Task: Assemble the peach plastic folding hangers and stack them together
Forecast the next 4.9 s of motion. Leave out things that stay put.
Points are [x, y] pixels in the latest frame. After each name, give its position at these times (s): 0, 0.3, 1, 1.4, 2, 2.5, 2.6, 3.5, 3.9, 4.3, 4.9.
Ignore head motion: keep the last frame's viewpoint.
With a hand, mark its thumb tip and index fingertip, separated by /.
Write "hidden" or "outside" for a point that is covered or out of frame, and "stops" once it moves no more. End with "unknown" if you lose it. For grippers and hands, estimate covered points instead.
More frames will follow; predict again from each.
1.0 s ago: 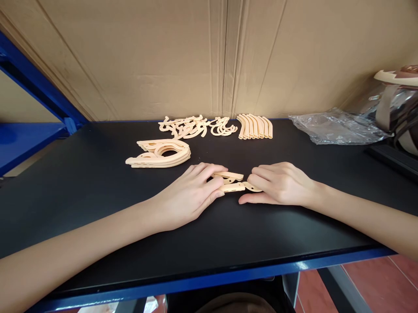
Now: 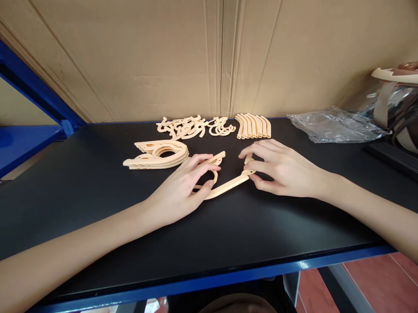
peach folding hanger: [221, 181] [221, 185] [225, 192] [226, 194] [233, 183] [235, 182] [234, 182] [224, 190] [220, 178] [220, 179] [164, 137]
left hand: [214, 182]/[222, 172] [222, 190]/[219, 171] [229, 207]/[218, 165] [229, 194]/[217, 164] [205, 181]/[222, 170] [218, 189]/[224, 173] [220, 191]/[224, 174] [225, 209]/[225, 168] [224, 199]/[221, 158] [223, 198]/[223, 160] [171, 149]/[171, 123]
right hand: [251, 175]/[249, 175] [255, 175]/[249, 184] [253, 189]/[252, 207] [250, 212]/[255, 205] [258, 170]/[251, 177] [249, 172]/[246, 171] [248, 173]/[245, 172] [244, 188]/[235, 173] [245, 178]/[250, 185] [243, 179]/[248, 186] [246, 164]/[240, 172]

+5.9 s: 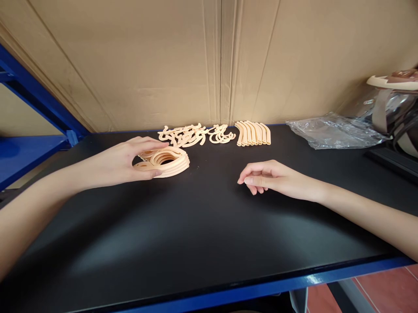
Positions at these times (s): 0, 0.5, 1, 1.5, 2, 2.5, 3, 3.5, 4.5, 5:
peach notched hanger end piece: hidden hidden hidden hidden hidden hidden [168, 123] [186, 138] [227, 178] [228, 178]
left hand: [167, 166]/[171, 146] [167, 171]/[171, 147] [159, 172]/[164, 143] [162, 171]/[168, 147] [161, 173]/[168, 146] [167, 131]/[167, 129] [165, 120]/[164, 125] [194, 133]/[195, 138] [206, 142]/[206, 145] [194, 146]/[188, 143]
right hand: [245, 182]/[241, 188] [245, 182]/[241, 188] [245, 182]/[241, 189] [246, 183]/[241, 188] [245, 182]/[242, 189] [246, 180]/[242, 187] [246, 179]/[241, 186] [248, 164]/[240, 148] [246, 171]/[236, 168] [247, 172]/[237, 169]

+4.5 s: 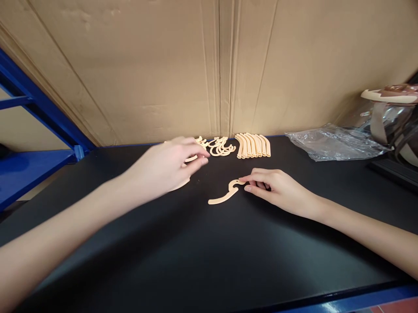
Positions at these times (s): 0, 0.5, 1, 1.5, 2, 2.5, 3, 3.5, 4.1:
peach notched hanger end piece: [228, 194] [229, 194] [229, 194] [232, 190] [233, 189] [232, 190] [225, 184] stops
peach notched hanger end piece: hidden hidden [215, 154] [233, 197] [235, 198] [235, 198] [227, 190] stops
left hand: [207, 160]/[207, 161] [195, 161]/[189, 159] [208, 162]/[199, 167] [219, 202]/[216, 202] [223, 206]/[231, 199] [224, 208]/[233, 198] [209, 158]/[212, 159] [210, 145]/[207, 150] [224, 152]/[221, 155]
right hand: [246, 187]/[237, 183] [247, 189]/[238, 184] [249, 184]/[242, 169] [248, 190]/[242, 185] [246, 189]/[241, 184] [243, 189]/[244, 187] [245, 189]/[239, 179] [245, 188]/[239, 182] [256, 172]/[247, 168]

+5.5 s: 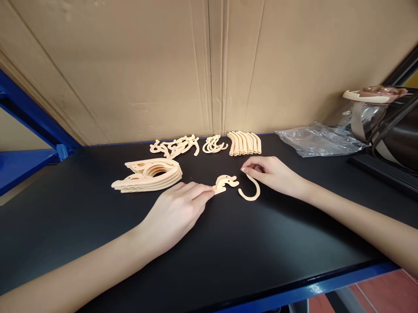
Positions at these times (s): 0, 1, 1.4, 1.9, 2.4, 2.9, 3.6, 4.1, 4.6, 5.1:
peach notched hanger end piece: [218, 183] [218, 183] [218, 183] [218, 183] [218, 183] [218, 183] [221, 190] [220, 191] [219, 196] [219, 196]
peach notched hanger end piece: [221, 189] [221, 189] [221, 189] [221, 189] [221, 189] [221, 189] [222, 200] [221, 203] [220, 228] [220, 228]
peach hanger hook: [255, 187] [250, 189] [250, 189] [250, 189] [250, 189] [250, 189] [250, 189] [258, 203] [258, 203] [248, 207]
peach curved hanger arm: hidden [256, 143] [259, 142] [264, 144] [269, 137] [234, 163] [223, 180] [226, 181] [226, 181] [226, 184]
peach curved hanger arm: hidden [252, 143] [252, 143] [260, 144] [267, 135] [233, 159] [222, 176] stops
left hand: [206, 198]/[217, 193] [210, 199]/[217, 191] [211, 203]/[220, 190] [212, 204]/[222, 190] [212, 205]/[221, 190] [213, 205]/[223, 192] [217, 208]/[225, 205] [214, 202]/[219, 202] [206, 191]/[207, 193] [206, 191]/[202, 193]
right hand: [244, 170]/[244, 175] [254, 140]/[261, 134] [254, 140]/[261, 133] [255, 138]/[261, 132] [263, 136]/[267, 126] [243, 167]/[235, 154] [241, 184]/[238, 183] [264, 197]/[260, 207] [259, 194]/[254, 200] [261, 198]/[265, 208]

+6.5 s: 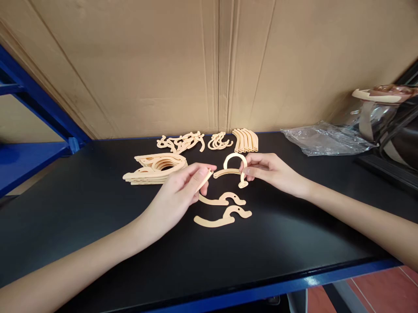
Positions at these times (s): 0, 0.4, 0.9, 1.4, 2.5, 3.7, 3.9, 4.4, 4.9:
peach hanger hook: [242, 162] [239, 170] [238, 168] [237, 172] [240, 167] [239, 170] [239, 169] [230, 159] [224, 161]
peach curved hanger arm: [203, 181] [205, 195] [213, 198] [214, 200] [215, 199] [214, 199] [214, 199] [202, 192] [201, 191]
peach curved hanger arm: [231, 171] [231, 171] [231, 171] [231, 171] [231, 171] [231, 171] [231, 171] [236, 172] [239, 177]
left hand: [211, 167]/[217, 172] [213, 198]/[221, 197] [227, 202]/[232, 194] [227, 205]/[229, 201] [225, 200]/[226, 194] [225, 199]/[225, 197] [225, 198]/[225, 196] [212, 191]/[216, 181] [213, 186]/[214, 181]
right hand: [241, 172]/[244, 175] [237, 183]/[238, 179] [239, 177]/[229, 166] [238, 182]/[230, 173] [237, 180]/[234, 160] [235, 182]/[234, 166] [234, 182]/[234, 165] [239, 173]/[234, 167] [243, 174]/[234, 171]

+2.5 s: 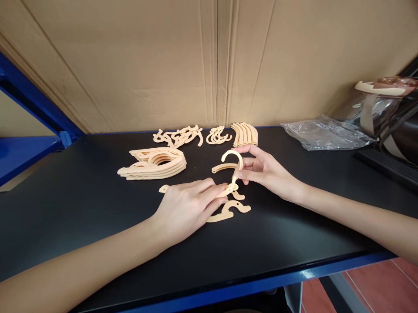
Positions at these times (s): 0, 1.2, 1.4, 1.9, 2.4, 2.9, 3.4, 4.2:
peach hanger hook: [238, 162] [238, 165] [238, 163] [228, 153] [222, 155] [224, 161] [223, 166] [224, 167]
peach curved hanger arm: [212, 195] [212, 195] [211, 194] [199, 188] [198, 186] [198, 188] [190, 205] [193, 205]
peach curved hanger arm: [227, 166] [227, 166] [227, 166] [234, 166] [237, 172] [237, 186] [234, 188] [234, 193]
left hand: [223, 195]/[225, 190] [223, 195]/[223, 192] [223, 193]/[223, 191] [209, 186]/[214, 176] [211, 182]/[211, 176] [223, 177]/[225, 184] [222, 187]/[225, 187] [223, 190]/[222, 193]
right hand: [236, 175]/[232, 154] [233, 177]/[232, 161] [232, 177]/[233, 159] [238, 168]/[233, 162] [242, 168]/[232, 166] [232, 190]/[235, 188] [230, 192]/[239, 189] [230, 196]/[241, 193]

